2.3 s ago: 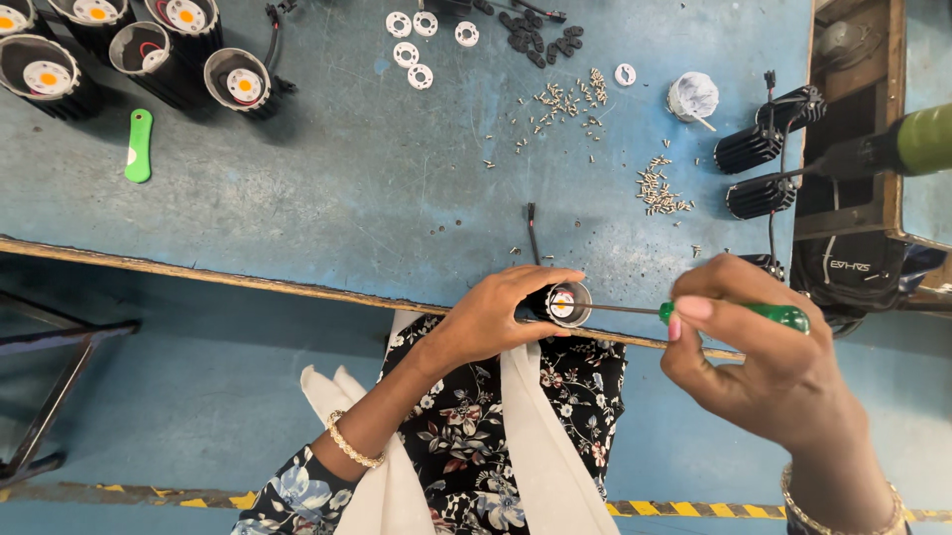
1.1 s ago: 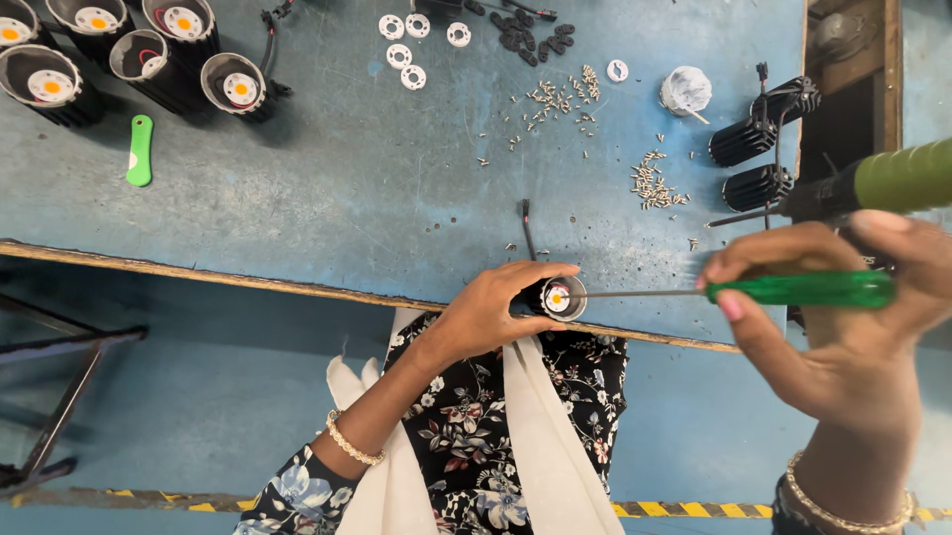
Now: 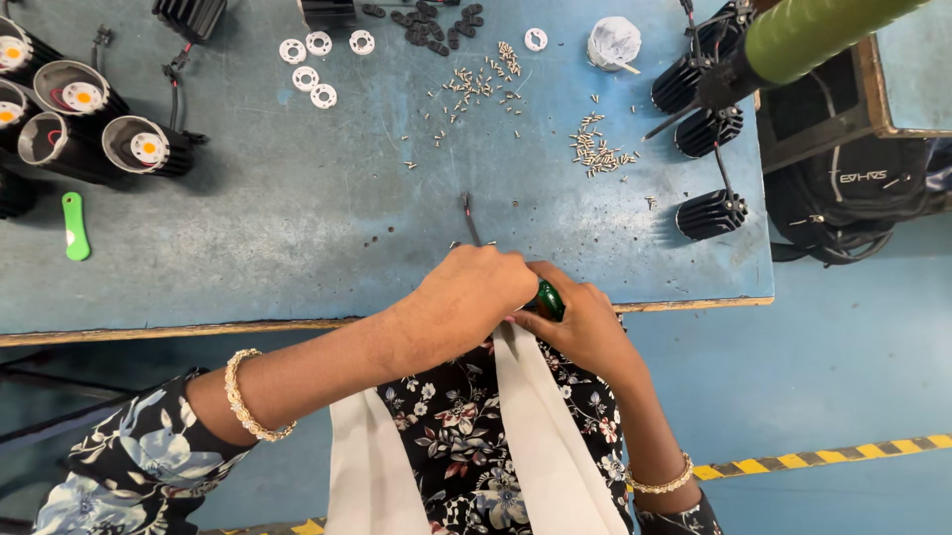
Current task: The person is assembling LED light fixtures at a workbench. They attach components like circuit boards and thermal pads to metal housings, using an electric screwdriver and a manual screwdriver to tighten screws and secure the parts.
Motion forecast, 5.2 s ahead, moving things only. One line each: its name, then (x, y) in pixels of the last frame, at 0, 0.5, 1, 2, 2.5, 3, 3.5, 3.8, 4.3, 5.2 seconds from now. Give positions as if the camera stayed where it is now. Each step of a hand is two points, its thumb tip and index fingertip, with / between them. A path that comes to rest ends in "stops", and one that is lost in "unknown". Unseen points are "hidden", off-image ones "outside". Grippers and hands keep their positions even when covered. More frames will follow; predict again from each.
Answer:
black finned LED housing with cable: (521, 305) (521, 300) (516, 290) (498, 287) (496, 285) (495, 285) (495, 284) (495, 285) (506, 282) (555, 383)
green-handled manual screwdriver: (547, 302) (546, 301) (685, 347) (682, 345) (632, 313) (604, 306) (590, 294) (727, 301) (586, 232) (585, 229)
left hand: (506, 309)/(507, 299) (512, 304)/(508, 298) (504, 282)/(508, 283) (515, 318)/(499, 257) (512, 312)/(492, 259) (511, 312)/(490, 260) (510, 311)/(488, 261) (510, 315)/(486, 266) (510, 316)/(502, 277) (536, 399)/(561, 380)
right hand: (510, 319)/(524, 265) (509, 318)/(521, 273) (671, 302)/(673, 257) (747, 359)/(792, 331) (683, 317)/(730, 286) (630, 297)/(679, 276) (629, 302)/(640, 243) (833, 324)/(847, 282) (607, 278)/(615, 275) (553, 311)/(542, 319)

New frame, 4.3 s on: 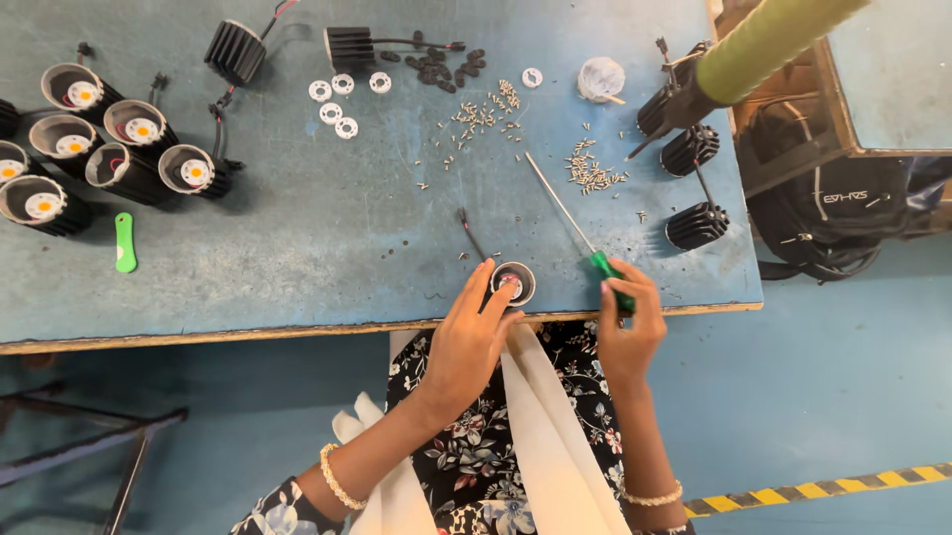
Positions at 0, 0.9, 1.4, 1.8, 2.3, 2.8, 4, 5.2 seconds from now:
black finned LED housing with cable: (512, 285) (558, 370) (557, 370) (546, 356) (506, 283) (503, 284) (507, 280) (504, 277)
olive green electric screwdriver: (766, 42) (766, 42) (766, 42) (766, 42) (766, 42) (766, 42) (766, 42) (833, 124)
left hand: (517, 316)/(508, 280) (541, 383)/(563, 362) (536, 382)/(562, 362) (527, 365)/(546, 349) (498, 311)/(501, 280) stops
right hand: (606, 282)/(613, 278) (555, 307)/(546, 316) (560, 309)/(546, 304) (548, 294)/(537, 307) (509, 313)/(511, 265) (493, 310)/(499, 255) (493, 308)/(502, 257) (849, 207)/(747, 101)

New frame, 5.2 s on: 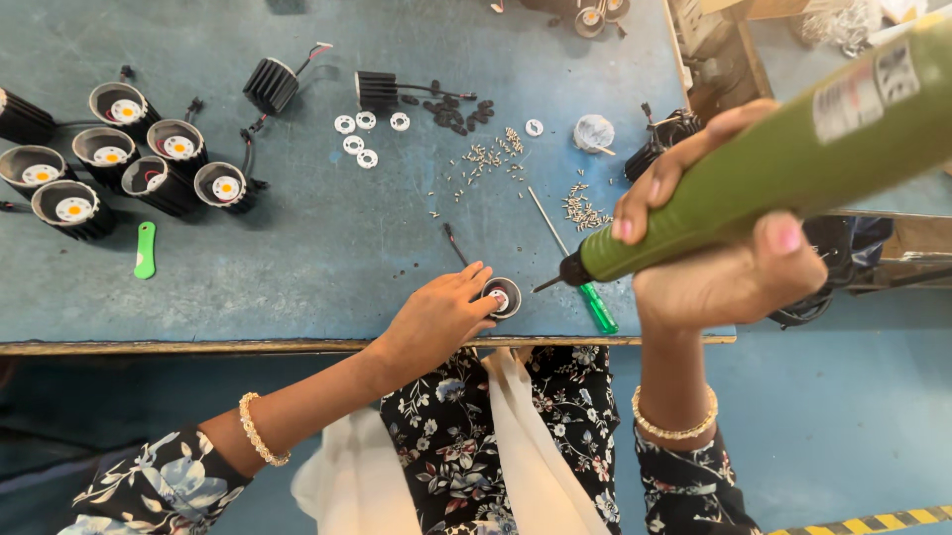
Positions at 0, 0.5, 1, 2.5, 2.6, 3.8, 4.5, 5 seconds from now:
olive green electric screwdriver: (773, 171) (700, 190) (684, 189) (672, 180) (685, 176) (677, 177) (644, 192) (641, 204)
left hand: (489, 326)/(494, 298) (489, 325)/(494, 295) (486, 322)/(492, 295) (491, 325)/(490, 303) (491, 324)/(492, 301) (512, 319)/(493, 262) (514, 319)/(500, 271) (517, 320)/(503, 274)
right hand: (790, 221)/(715, 151) (693, 237)/(639, 177) (676, 238)/(628, 177) (664, 227)/(621, 167) (682, 226)/(635, 164) (680, 226)/(622, 170) (593, 233)/(581, 201) (595, 242)/(588, 208)

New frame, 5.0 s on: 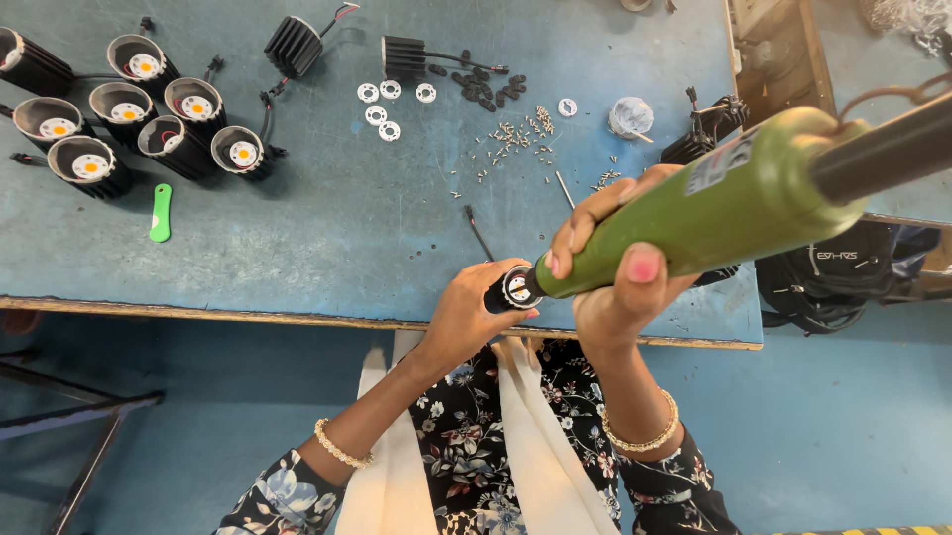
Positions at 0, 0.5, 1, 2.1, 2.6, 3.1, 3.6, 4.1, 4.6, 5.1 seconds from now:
black finned LED housing with cable: (513, 291) (513, 290) (515, 292) (514, 291) (514, 293) (550, 316) (536, 303) (532, 292) (521, 292) (523, 290)
olive green electric screwdriver: (699, 211) (734, 194) (756, 188) (726, 174) outside stops
left hand: (538, 316)/(526, 267) (536, 316)/(521, 269) (538, 316)/(521, 267) (535, 313)/(520, 267) (534, 310)/(521, 262) (568, 348)/(539, 292) (546, 340)/(543, 268) (557, 314)/(529, 265) (537, 312)/(541, 269) (534, 309)/(540, 272)
right hand: (644, 251)/(633, 209) (714, 243)/(656, 189) (744, 227)/(681, 182) (701, 220)/(650, 174) (920, 279)/outside (585, 295)/(561, 287) (546, 288)/(543, 279) (559, 304)/(561, 292) (545, 307)/(548, 295) (538, 310)/(543, 309)

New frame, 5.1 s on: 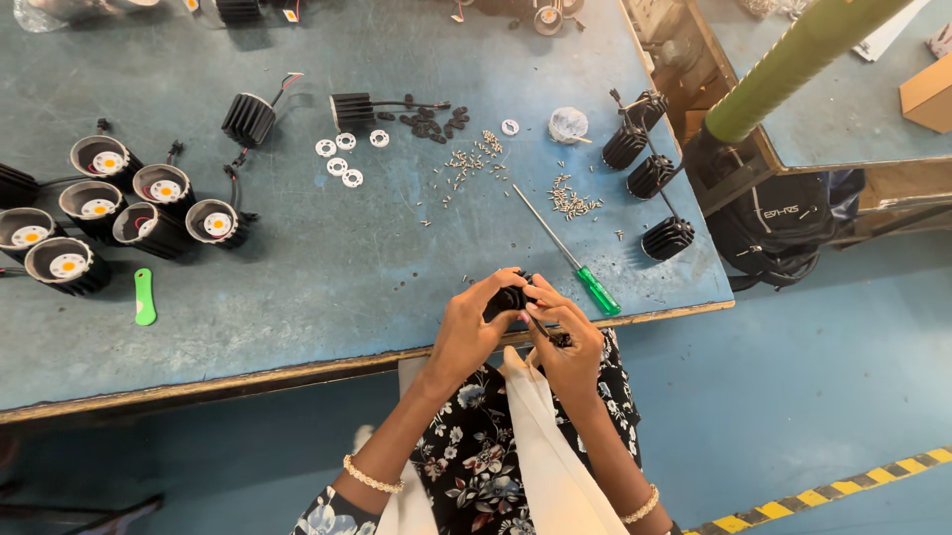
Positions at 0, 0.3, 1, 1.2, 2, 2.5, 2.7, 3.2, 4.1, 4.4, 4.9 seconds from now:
small black oval cable clamp: hidden hidden hidden hidden hidden (462, 117) (517, 198) (548, 282) (525, 300) stops
left hand: (520, 314)/(518, 279) (515, 313)/(517, 284) (509, 321)/(515, 301) (508, 323)/(510, 301) (512, 326)/(510, 301) (510, 324)/(510, 301) (516, 329)/(514, 301) (509, 327)/(514, 310) (513, 323)/(517, 314) (512, 328)/(518, 316) (516, 316)/(521, 299)
right hand: (524, 314)/(529, 312) (523, 320)/(526, 308) (529, 329)/(518, 322) (563, 287)/(550, 283) (472, 134)/(470, 122) (469, 128)/(467, 120) (529, 210)/(523, 203) (561, 287)/(552, 276) (536, 312)/(532, 301) (535, 319)/(530, 305) (534, 321)/(531, 312)

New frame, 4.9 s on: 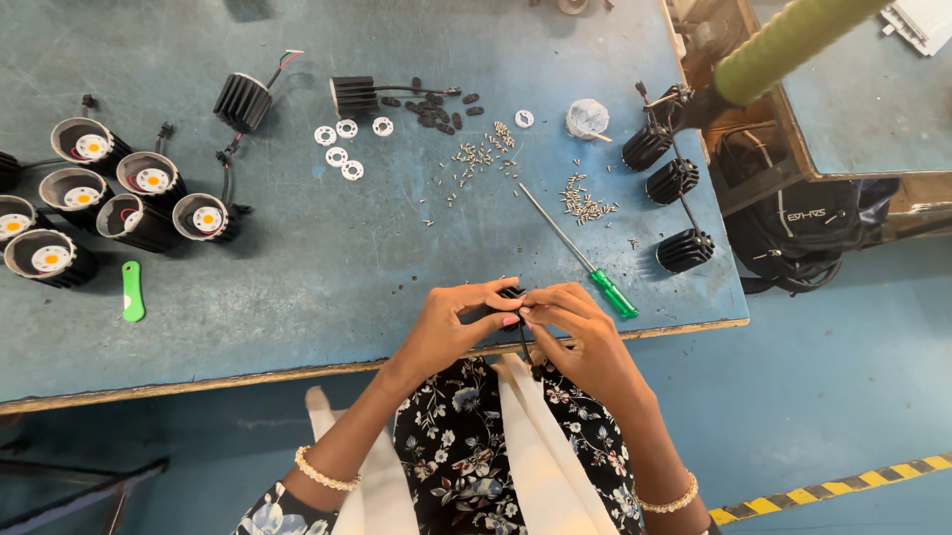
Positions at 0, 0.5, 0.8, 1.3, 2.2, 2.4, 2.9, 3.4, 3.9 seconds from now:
right hand: (531, 326)/(528, 315) (515, 340)/(528, 306) (503, 332)/(524, 287) (514, 330)/(522, 287) (499, 342)/(511, 332) (495, 338)/(501, 326) (512, 338)/(532, 294) (501, 341)/(512, 330) (507, 343)/(516, 332)

